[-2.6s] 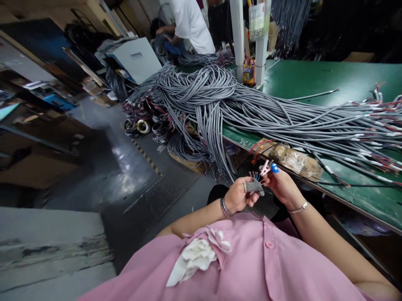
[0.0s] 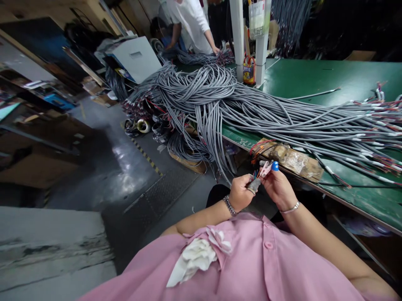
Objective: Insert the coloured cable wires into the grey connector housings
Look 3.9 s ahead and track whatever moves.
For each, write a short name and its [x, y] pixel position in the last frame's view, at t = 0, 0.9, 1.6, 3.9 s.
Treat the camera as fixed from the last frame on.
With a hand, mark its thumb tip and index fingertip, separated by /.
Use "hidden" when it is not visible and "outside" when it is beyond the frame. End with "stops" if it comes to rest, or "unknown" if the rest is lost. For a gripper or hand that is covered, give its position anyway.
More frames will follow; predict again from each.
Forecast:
grey cable with grey connector housing: [254, 185] [252, 182] [253, 188] [339, 156]
left hand: [259, 182]/[258, 187] [256, 181]/[256, 178] [256, 184]/[255, 184] [250, 132]/[255, 123]

